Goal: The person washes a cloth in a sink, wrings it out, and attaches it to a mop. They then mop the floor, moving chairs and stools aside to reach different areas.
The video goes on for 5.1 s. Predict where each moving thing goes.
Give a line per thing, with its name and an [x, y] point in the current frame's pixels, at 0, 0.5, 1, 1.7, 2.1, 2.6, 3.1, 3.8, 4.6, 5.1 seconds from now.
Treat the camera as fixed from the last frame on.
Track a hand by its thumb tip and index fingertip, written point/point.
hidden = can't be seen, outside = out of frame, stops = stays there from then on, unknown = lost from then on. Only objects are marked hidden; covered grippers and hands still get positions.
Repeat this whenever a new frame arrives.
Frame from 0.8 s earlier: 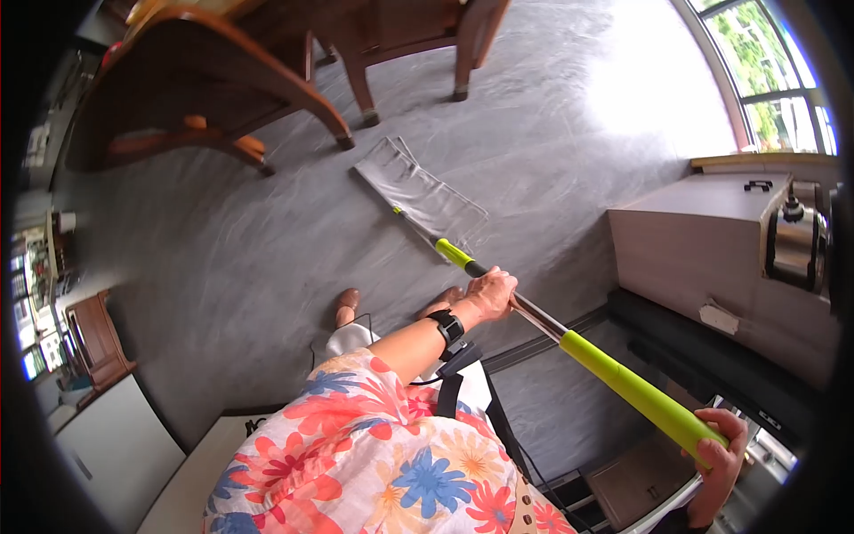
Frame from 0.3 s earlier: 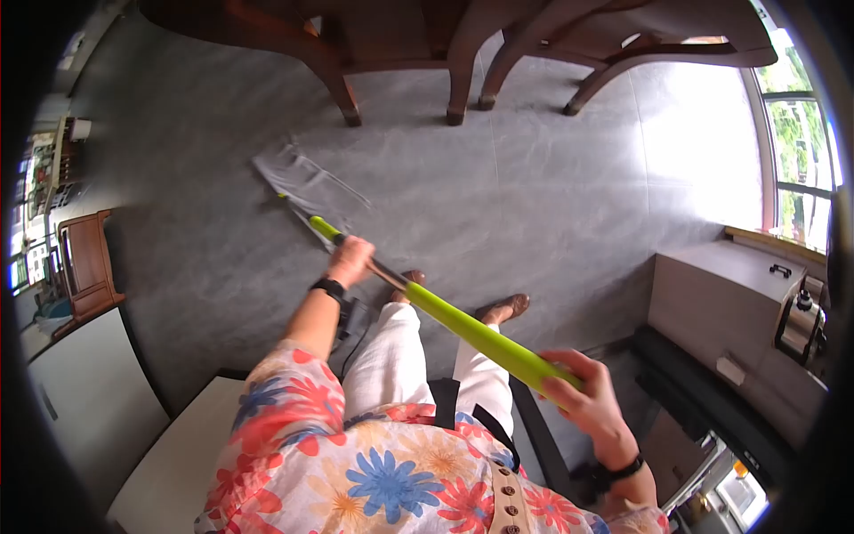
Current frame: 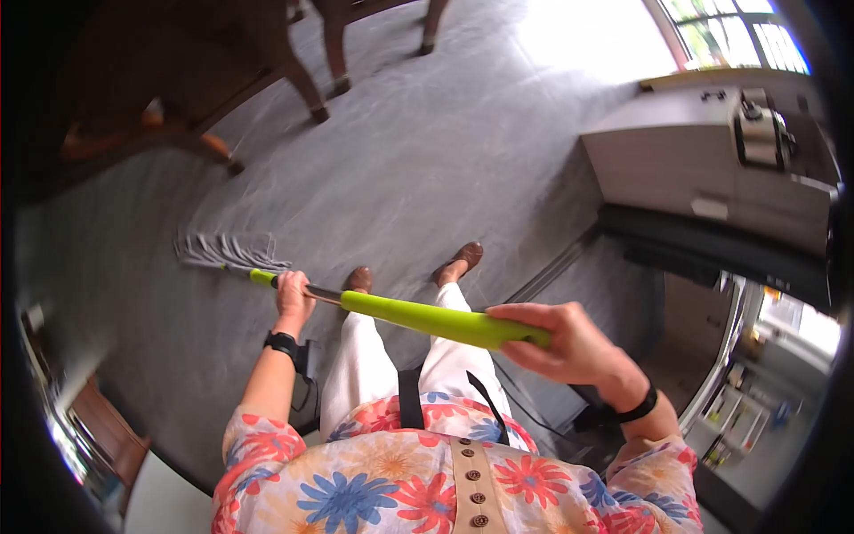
flat mop with green handle: [283, 282] [632, 202] [670, 244] [572, 345] [495, 396] [305, 485] [229, 475] [267, 499] [234, 456] [257, 425]
left hand: [305, 287]/[305, 285] [599, 238]/[595, 232] [634, 273]/[637, 269] [510, 368]/[520, 364] [434, 400]/[443, 399] [274, 466]/[281, 467] [208, 463]/[212, 461] [253, 505]/[256, 503] [231, 451]/[239, 449] [263, 430]/[277, 428]
right hand: [509, 347]/[496, 315] [766, 359]/[769, 334] [715, 389]/[721, 369] outside outside outside unknown

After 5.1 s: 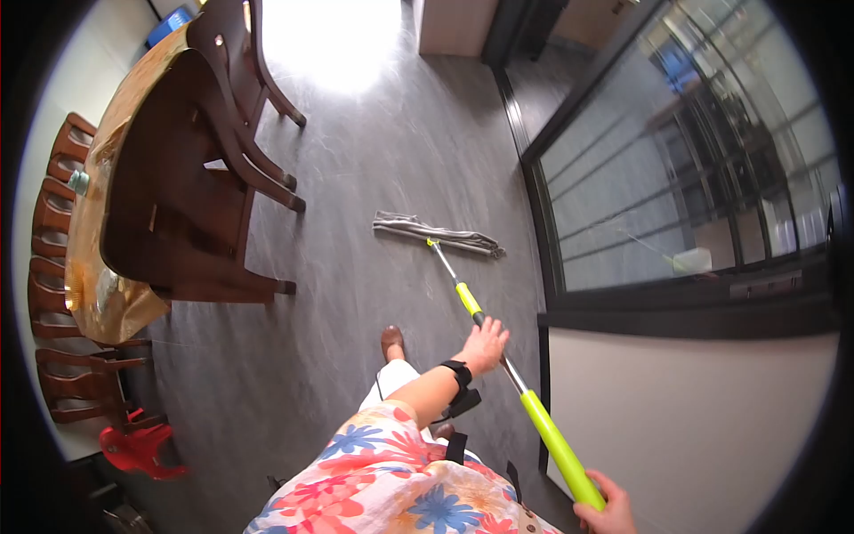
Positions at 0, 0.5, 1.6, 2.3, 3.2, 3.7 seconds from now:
flat mop with green handle: [479, 319] [395, 101] [318, 14] [365, 56] [332, 20] outside
left hand: [498, 354]/[503, 335] [165, 111]/[161, 88] [142, 142]/[124, 136] [154, 114]/[136, 101] [153, 114]/[136, 98] [150, 140]/[130, 134]
right hand: [578, 511]/[587, 478] [503, 178]/[502, 157] [344, 35]/[346, 34] [465, 72]/[460, 65] [394, 28]/[397, 32] [333, 10]/[335, 9]

